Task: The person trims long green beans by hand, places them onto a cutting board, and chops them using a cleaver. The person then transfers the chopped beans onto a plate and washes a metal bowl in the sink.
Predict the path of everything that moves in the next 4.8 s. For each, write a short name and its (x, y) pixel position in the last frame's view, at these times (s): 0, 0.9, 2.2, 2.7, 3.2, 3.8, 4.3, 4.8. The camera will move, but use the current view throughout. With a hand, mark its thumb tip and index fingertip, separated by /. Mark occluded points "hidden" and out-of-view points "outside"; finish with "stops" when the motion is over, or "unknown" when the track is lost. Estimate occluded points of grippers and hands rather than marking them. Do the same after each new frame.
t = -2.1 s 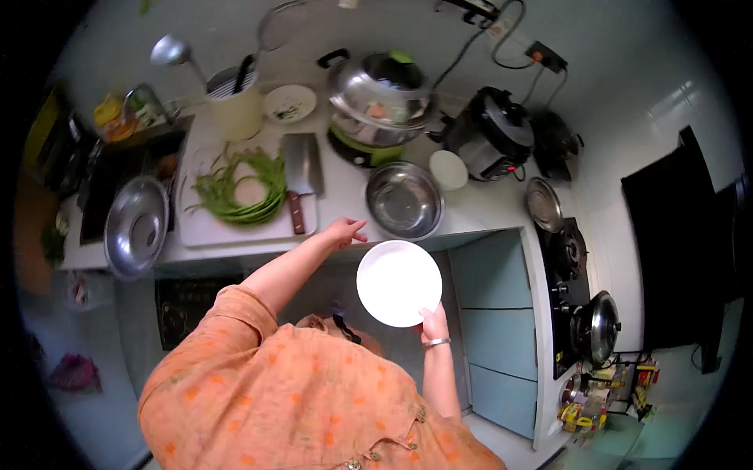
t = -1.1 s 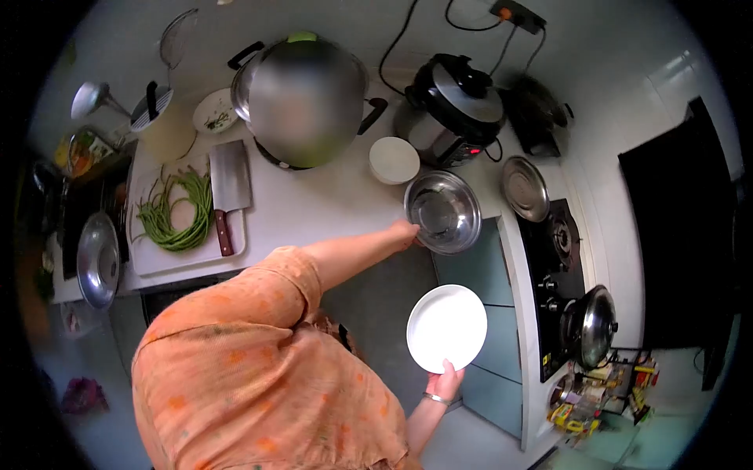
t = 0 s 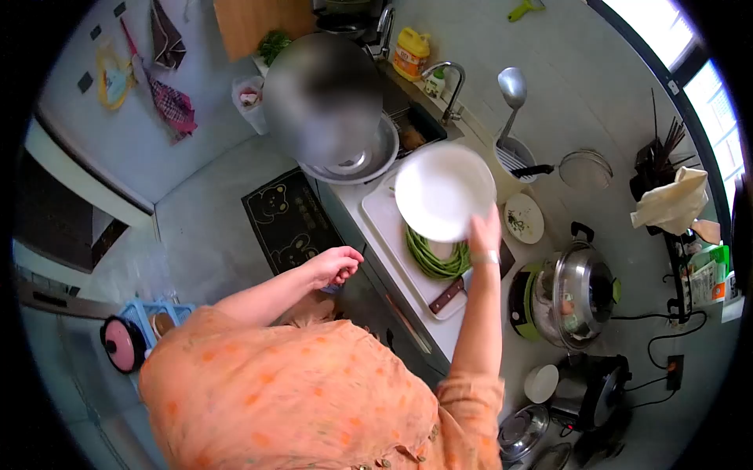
plain white plate: (445, 192) (491, 350) (497, 333) stops
cleaver with wooden handle: (461, 282) (461, 282) (486, 267) (485, 265) (488, 218) stops
single green bean: hidden hidden hidden (447, 241) (452, 215) (464, 206) (462, 208) (459, 221)
short green bean pieces: (362, 249) (480, 315) (496, 321) stops
left hand: (358, 265)/(362, 265) (478, 322)/(481, 320) (407, 252)/(428, 239) (442, 238)/(440, 236) (444, 212)/(444, 214) (454, 197)/(451, 202) (453, 205)/(454, 207) (454, 227)/(449, 224)
right hand: (474, 215)/(481, 195) (475, 375)/(488, 374) (447, 285)/(461, 289) (449, 289)/(464, 293) (458, 224)/(465, 218) (467, 210)/(469, 207) (472, 211)/(474, 213) (460, 228)/(460, 230)

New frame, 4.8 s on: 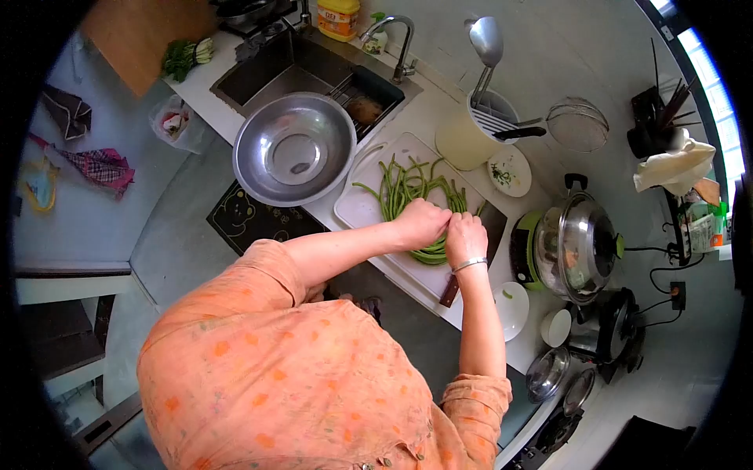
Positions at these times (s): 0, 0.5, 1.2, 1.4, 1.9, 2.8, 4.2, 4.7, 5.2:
single green bean: (452, 216) (459, 244) (469, 246) (472, 241) (398, 241) (417, 291) (156, 104) hidden hidden
left hand: (448, 225)/(441, 222) (433, 242)/(437, 237) (450, 247)/(450, 248) (443, 242)/(440, 250) (421, 231)/(421, 241) (416, 232)/(425, 229) (162, 117)/(161, 120) (175, 104)/(177, 105) (343, 162)/(351, 158)
right hand: (455, 225)/(455, 226) (497, 221)/(494, 224) (505, 244)/(504, 241) (503, 244)/(500, 232) (434, 233)/(430, 214) (449, 281)/(441, 280) (298, 147)/(300, 141) (316, 156)/(323, 151) (352, 265)/(353, 261)

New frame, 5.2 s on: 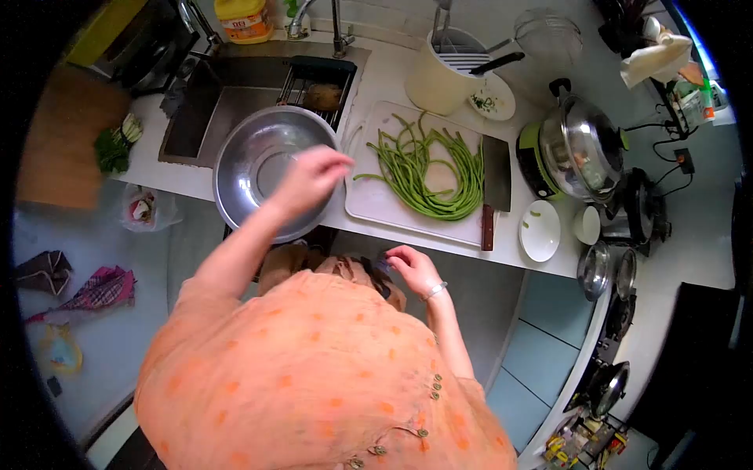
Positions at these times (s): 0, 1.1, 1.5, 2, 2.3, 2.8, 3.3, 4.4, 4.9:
cleaver with wooden handle: (495, 186) (499, 180) (508, 195) (468, 206) (450, 192) (514, 219) (531, 258) (515, 239) (510, 232)
left hand: (343, 172)/(348, 164) (428, 221)/(431, 187) (430, 215)/(432, 195) (428, 210)/(433, 195) (430, 211)/(433, 197) (464, 183)/(488, 186) (467, 189)/(474, 190) (440, 220)/(471, 175) (446, 192)/(464, 163)
right hand: (393, 260)/(391, 254) (486, 216)/(498, 213) (509, 241)/(502, 246) (487, 236)/(483, 255) (463, 228)/(465, 239) (512, 262)/(497, 270) (519, 295)/(502, 298) (509, 278)/(494, 284) (505, 269)/(492, 277)

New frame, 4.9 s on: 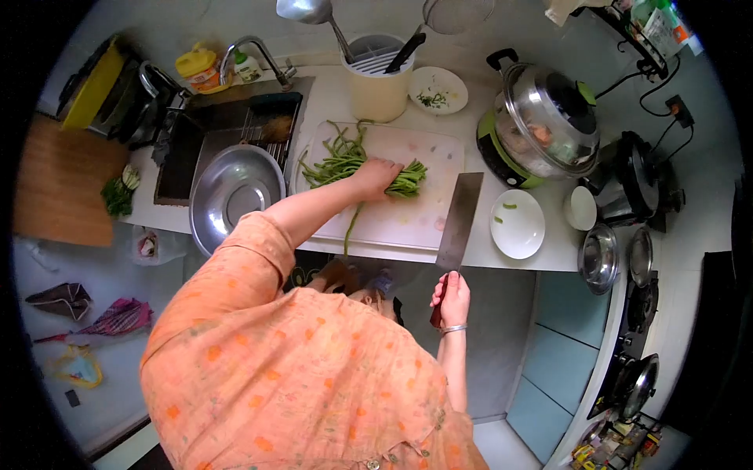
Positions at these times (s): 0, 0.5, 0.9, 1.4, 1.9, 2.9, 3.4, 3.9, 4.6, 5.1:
cleaver with wooden handle: (458, 229) (457, 182) (438, 187) (445, 191) (426, 187) (432, 169) (406, 188) (407, 173) (392, 197) (386, 172)
bunch of long green beans: (362, 174) (376, 172) (373, 173) (371, 173) (369, 173) (372, 175) (375, 176) (379, 176) (380, 183) (382, 182)
left hand: (389, 198)/(403, 165) (401, 204)/(408, 156) (405, 199)/(407, 152) (411, 199)/(404, 165) (404, 187)/(401, 171) (380, 205)/(388, 154) (380, 192)/(386, 167) (385, 188)/(387, 173) (373, 206)/(369, 161) (372, 198)/(372, 167)
right hand: (455, 271)/(443, 281) (463, 212)/(462, 228) (450, 219)/(450, 236) (452, 237)/(442, 248) (438, 224)/(434, 243) (440, 206)/(431, 225) (413, 221)/(409, 243) (403, 204)/(406, 220) (399, 232)/(399, 251) (393, 198)/(393, 221)

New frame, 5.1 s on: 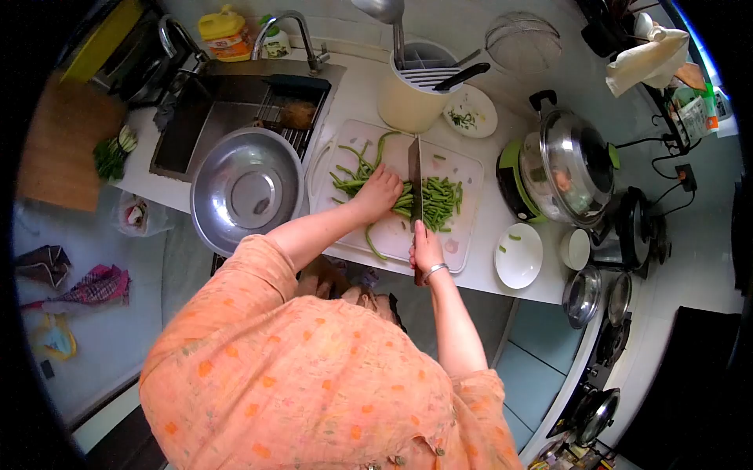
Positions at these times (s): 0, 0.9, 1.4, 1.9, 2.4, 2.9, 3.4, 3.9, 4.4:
cleaver with wooden handle: (415, 192) (408, 214) (404, 193) (418, 200) (397, 214) (391, 192) (411, 204) (427, 206) (414, 263)
left hand: (392, 211)/(398, 180) (379, 218)/(385, 174) (380, 213)/(386, 180) (379, 220)/(379, 163) (373, 224)/(372, 176) (373, 208)/(375, 179) (378, 216)/(379, 176) (388, 239)/(393, 234) (376, 232)/(371, 228)
right hand: (418, 219)/(413, 241) (412, 252)/(407, 270) (406, 222)/(403, 242) (424, 234)/(418, 253) (406, 248)/(401, 267) (395, 221)/(391, 245) (419, 238)/(412, 258) (436, 242)/(424, 260) (433, 303)/(431, 317)

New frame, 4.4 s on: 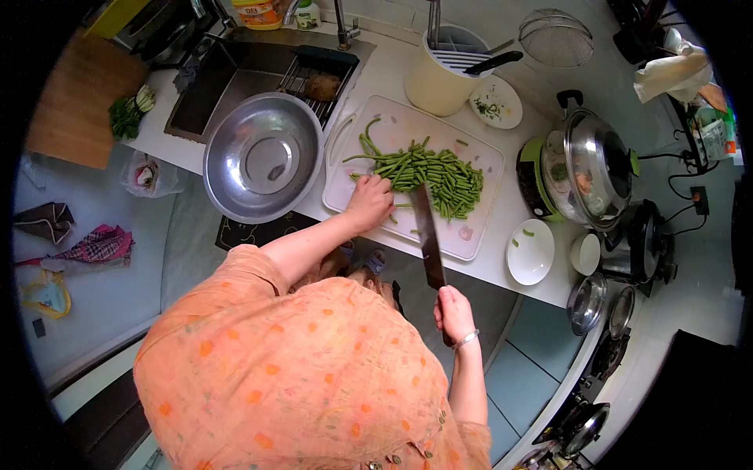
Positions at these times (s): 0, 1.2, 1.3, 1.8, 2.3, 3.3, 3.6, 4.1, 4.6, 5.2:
cleaver with wooden handle: (428, 243) (409, 184) (406, 180) (408, 160) (409, 187) (406, 167) (392, 184) (385, 165) (384, 177) (376, 174)
left hand: (392, 208)/(388, 204) (390, 190)/(381, 150) (390, 190)/(383, 154) (390, 193)/(390, 159) (391, 200)/(371, 148) (381, 193)/(379, 157) (369, 198)/(370, 171) (372, 191)/(373, 183) (363, 199)/(360, 165) (363, 189)/(367, 178)
right hand: (443, 287)/(439, 302) (418, 219)/(413, 238) (418, 214)/(413, 235) (409, 192)/(401, 214) (422, 227)/(417, 246) (419, 202)/(413, 223) (408, 223)/(403, 243) (393, 191)/(391, 214) (403, 210)/(395, 232) (388, 202)/(383, 227)

